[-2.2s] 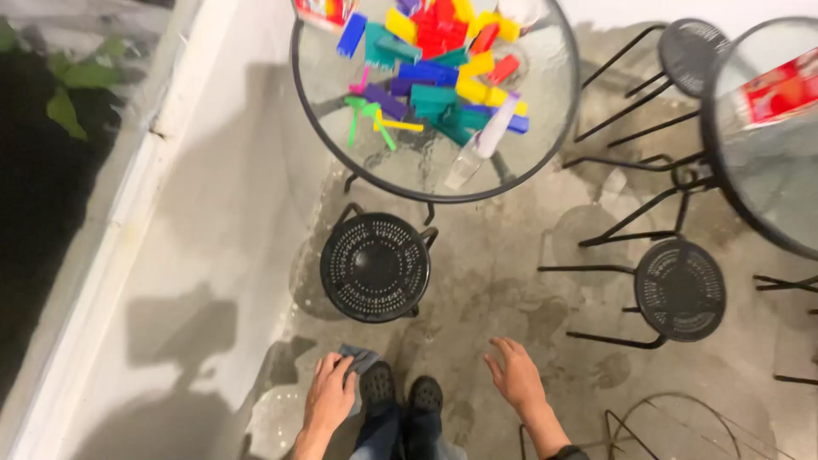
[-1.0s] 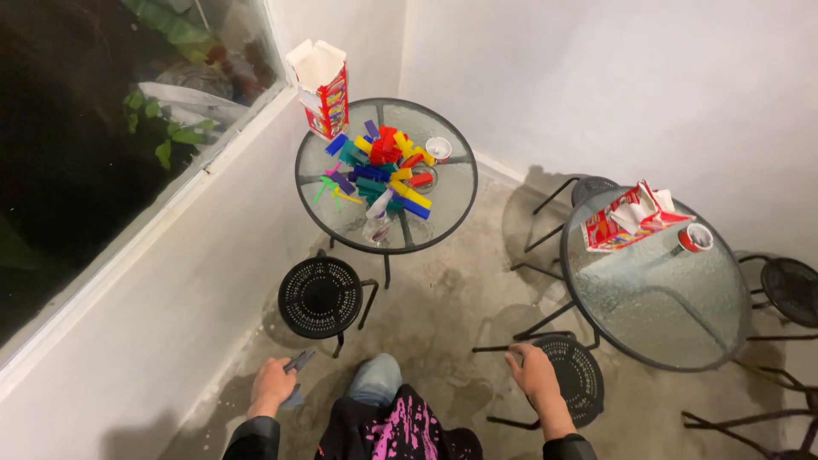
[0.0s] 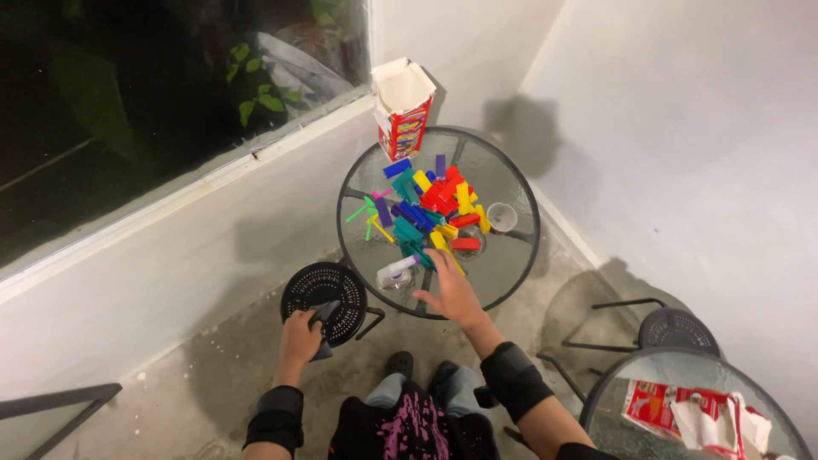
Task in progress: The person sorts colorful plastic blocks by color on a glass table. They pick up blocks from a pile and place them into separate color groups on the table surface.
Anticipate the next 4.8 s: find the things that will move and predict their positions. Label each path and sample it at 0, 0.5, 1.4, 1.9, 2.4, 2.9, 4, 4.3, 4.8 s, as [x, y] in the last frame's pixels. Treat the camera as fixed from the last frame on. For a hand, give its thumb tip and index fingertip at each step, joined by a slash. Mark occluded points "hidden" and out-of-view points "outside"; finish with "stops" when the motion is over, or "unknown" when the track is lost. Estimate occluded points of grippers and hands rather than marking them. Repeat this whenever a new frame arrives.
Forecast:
grey cloth: [322, 319] [341, 324] [352, 326] [375, 298] [436, 265] [477, 208] [488, 174] [499, 166] [505, 181]
clear spray bottle with purple nozzle: [397, 272] [395, 276] [424, 261] [472, 214] [522, 159] [540, 137] [483, 132] [496, 133] [496, 131]
left hand: [318, 322]/[312, 312] [346, 326]/[333, 319] [359, 329]/[345, 326] [382, 297]/[366, 296] [449, 264]/[434, 263] [493, 200]/[473, 207] [498, 177]/[485, 175] [509, 172]/[491, 168] [519, 197]/[501, 219]
right hand: [414, 292]/[430, 248] [399, 279]/[396, 257] [423, 243]/[419, 241] [476, 232]/[452, 177] [523, 158]/[509, 127] [538, 126]/[524, 114] [491, 125]/[477, 122] [504, 128]/[487, 120] [505, 127]/[485, 119]

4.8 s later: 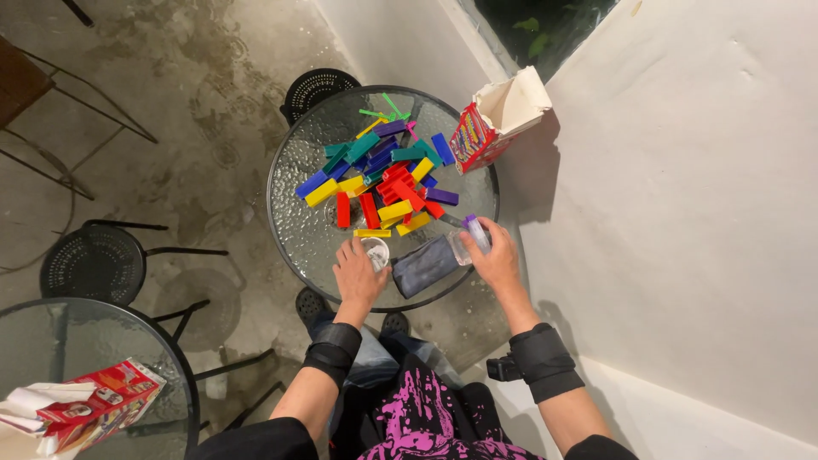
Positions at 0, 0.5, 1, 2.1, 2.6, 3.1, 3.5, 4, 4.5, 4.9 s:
paper cup with white inside: [373, 253] [368, 261] [292, 309] outside outside outside outside outside outside outside
torn red cardboard box: [83, 406] [83, 406] [83, 406] [83, 406] [52, 381] outside outside outside outside outside
left hand: [388, 271]/[355, 238] [380, 277]/[351, 246] [307, 325]/[262, 308] outside outside outside outside outside outside outside
right hand: [462, 236]/[479, 220] [475, 228]/[489, 216] [366, 254]/[371, 261] outside/[3, 444] outside outside outside outside outside outside

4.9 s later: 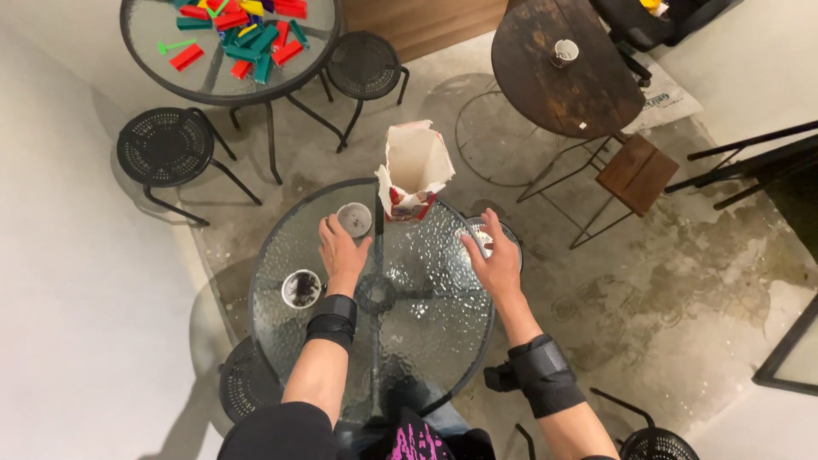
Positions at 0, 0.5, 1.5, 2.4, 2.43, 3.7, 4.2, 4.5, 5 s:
red paper cup with dark ash: [302, 289] [306, 290] [311, 265] stops
clear glass ashtray: outside outside outside outside outside outside outside outside [398, 412]
left hand: [371, 243]/[333, 216] [317, 309]/[288, 275] [377, 322]/[370, 321] outside outside outside outside outside/[516, 459] [385, 381]/[379, 375]
right hand: [462, 241]/[496, 207] [447, 311]/[456, 296] [522, 456]/outside outside outside outside outside outside [441, 427]/[446, 417]

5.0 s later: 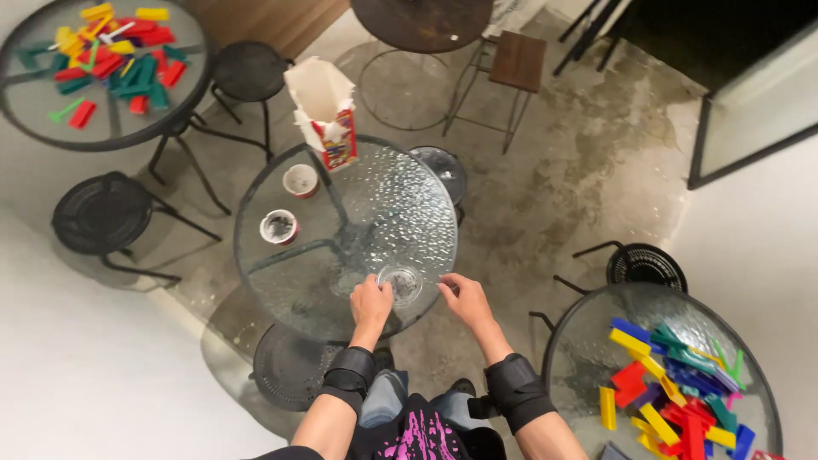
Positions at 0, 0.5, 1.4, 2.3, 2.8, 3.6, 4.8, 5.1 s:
red cardboard box with open flaps: outside outside outside outside outside outside [475, 180] [428, 163]
clear glass ashtray: [399, 285] [295, 277] [276, 268] [268, 269] stops
left hand: [383, 282]/[377, 283] [282, 287]/[275, 288] [276, 272]/[278, 279] [610, 332]/[593, 329] [673, 371]/[659, 364] [641, 352]/[630, 348] [380, 241]/[373, 246] [355, 233]/[349, 240]
right hand: [440, 286]/[441, 279] [368, 273]/[371, 265] [424, 269]/[424, 268] [692, 374]/[699, 379] outside outside [483, 204]/[491, 197] [436, 177]/[443, 169]

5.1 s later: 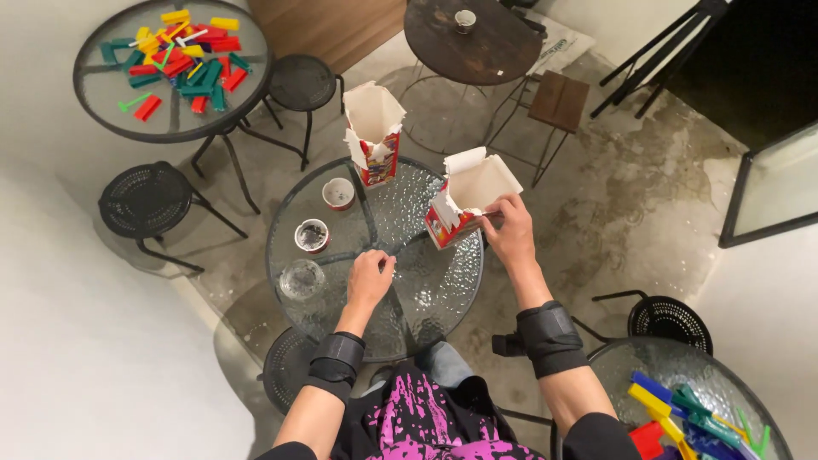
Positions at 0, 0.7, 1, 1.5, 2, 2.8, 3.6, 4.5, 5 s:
red cardboard box with open flaps: [469, 198] [435, 162] stops
red plastic block: [645, 434] [645, 434] [645, 434] [645, 434] [645, 434] [645, 434] [645, 428] [569, 352] [433, 290]
red plastic block: [651, 450] [651, 450] [651, 450] [651, 450] [651, 450] [651, 450] [647, 446] [586, 374] [469, 301]
left hand: [394, 260]/[387, 266] [382, 236]/[377, 244] [389, 232]/[384, 240] [402, 232]/[399, 235] [456, 276]/[442, 290] [596, 402]/[592, 396] [635, 436]/[630, 424] [562, 362]/[554, 359] [433, 302]/[426, 303]
right hand: [482, 218]/[490, 211] [455, 169]/[458, 158] [459, 172]/[456, 156] [475, 179]/[476, 174] [520, 283]/[526, 297] [654, 446]/[653, 450] [632, 455]/outside [586, 389]/[585, 393] [476, 314]/[474, 317]

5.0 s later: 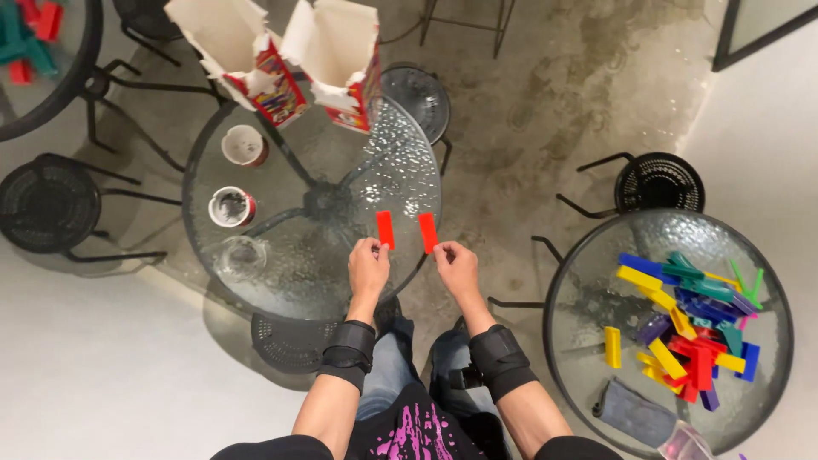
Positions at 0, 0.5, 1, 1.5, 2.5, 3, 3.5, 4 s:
red plastic block: [385, 230] [322, 226] stops
red plastic block: [428, 231] [363, 215] [356, 213] stops
yellow plastic block: [612, 346] [612, 346] [612, 346] [612, 346] [626, 343] [552, 288] [392, 253] [329, 220]
yellow plastic block: [666, 358] [666, 358] [666, 358] [666, 358] [684, 364] [612, 314] [443, 272] [380, 246]
left hand: [386, 244]/[381, 247] [323, 241]/[320, 240] [392, 238]/[382, 253] [547, 290]/[538, 287] [605, 340]/[615, 334] [541, 295]/[540, 279] [397, 259]/[388, 250] [341, 249]/[328, 234]
right hand: [437, 246]/[437, 248] [379, 231]/[382, 224] [448, 246]/[444, 254] [595, 314]/[594, 315] [676, 367]/[689, 374] [616, 311]/[627, 308] [444, 262]/[458, 246] [378, 238]/[386, 222]

